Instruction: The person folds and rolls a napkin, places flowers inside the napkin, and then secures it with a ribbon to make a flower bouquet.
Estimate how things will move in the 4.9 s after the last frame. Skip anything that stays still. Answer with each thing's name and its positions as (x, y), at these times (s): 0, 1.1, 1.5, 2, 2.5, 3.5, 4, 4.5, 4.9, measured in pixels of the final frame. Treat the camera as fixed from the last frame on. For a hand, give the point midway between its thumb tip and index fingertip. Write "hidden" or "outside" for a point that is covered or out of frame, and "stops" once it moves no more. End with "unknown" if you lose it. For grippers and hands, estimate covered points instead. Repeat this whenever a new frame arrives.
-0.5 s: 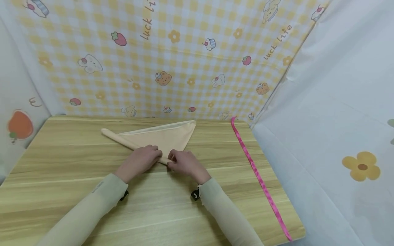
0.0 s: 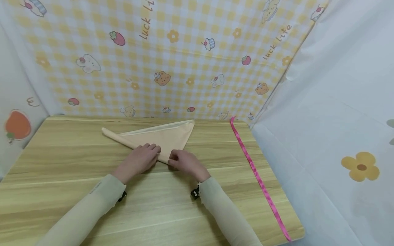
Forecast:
left hand: (155, 156) (157, 153) (156, 153) (156, 151) (157, 149) (159, 148) (158, 154) stops
right hand: (166, 163) (168, 159) (169, 156) (169, 154) (170, 156) (169, 158) (171, 157) stops

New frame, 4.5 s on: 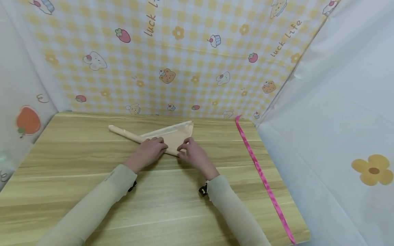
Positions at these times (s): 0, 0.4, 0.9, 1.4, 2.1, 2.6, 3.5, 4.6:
peach cloth napkin: (160, 137) (160, 137) (164, 141) (165, 141) (164, 142) (162, 142) (157, 145) (156, 141)

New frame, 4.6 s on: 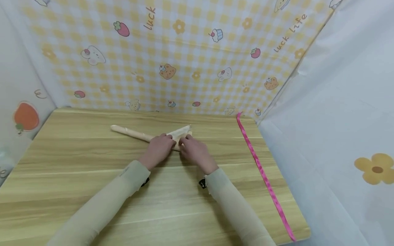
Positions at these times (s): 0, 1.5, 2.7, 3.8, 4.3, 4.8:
peach cloth napkin: (156, 138) (156, 134) (158, 133) (156, 134) (157, 133) (163, 132)
left hand: (169, 147) (170, 138) (171, 139) (169, 139) (171, 138) (171, 141)

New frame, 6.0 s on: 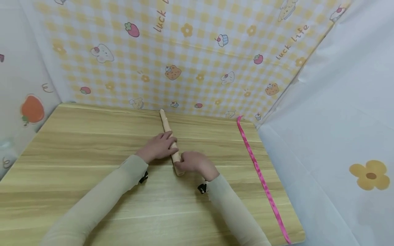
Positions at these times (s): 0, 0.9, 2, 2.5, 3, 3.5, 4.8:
pink satin ribbon: (260, 176) (260, 176) (260, 176) (260, 176) (258, 175) (250, 166) (203, 139)
left hand: (174, 144) (173, 142) (176, 144) (182, 149) (192, 160) (212, 162) (194, 147)
right hand: (176, 167) (173, 172) (225, 148) (254, 159) (252, 166) (242, 153) (207, 138)

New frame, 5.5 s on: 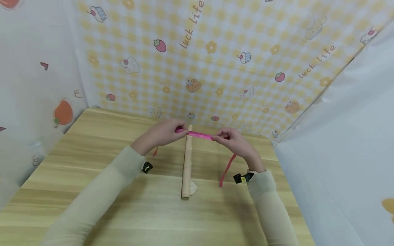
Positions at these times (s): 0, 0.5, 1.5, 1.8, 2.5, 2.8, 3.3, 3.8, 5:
pink satin ribbon: (201, 136) (195, 124) (191, 124) (193, 128) (193, 132) (193, 134) (193, 138) (193, 143) (192, 156)
left hand: (182, 134) (175, 124) (177, 128) (177, 128) (179, 134) (179, 142) (182, 153) (180, 157) (178, 175)
right hand: (212, 140) (204, 127) (198, 129) (198, 132) (198, 134) (197, 140) (189, 149) (190, 153) (189, 172)

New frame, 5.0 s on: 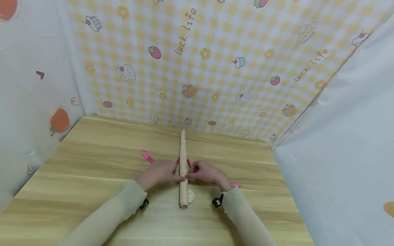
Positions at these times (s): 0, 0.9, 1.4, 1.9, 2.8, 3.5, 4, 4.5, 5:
pink satin ribbon: (188, 161) (188, 168) (187, 167) (181, 166) (177, 166) (174, 167) (176, 168) stops
left hand: (174, 180) (173, 187) (164, 172) (145, 157) (120, 159) (107, 156) (118, 152) (156, 131) (185, 129)
right hand: (186, 177) (186, 183) (196, 166) (211, 171) (226, 172) (234, 172) (231, 169) (206, 158) (178, 151)

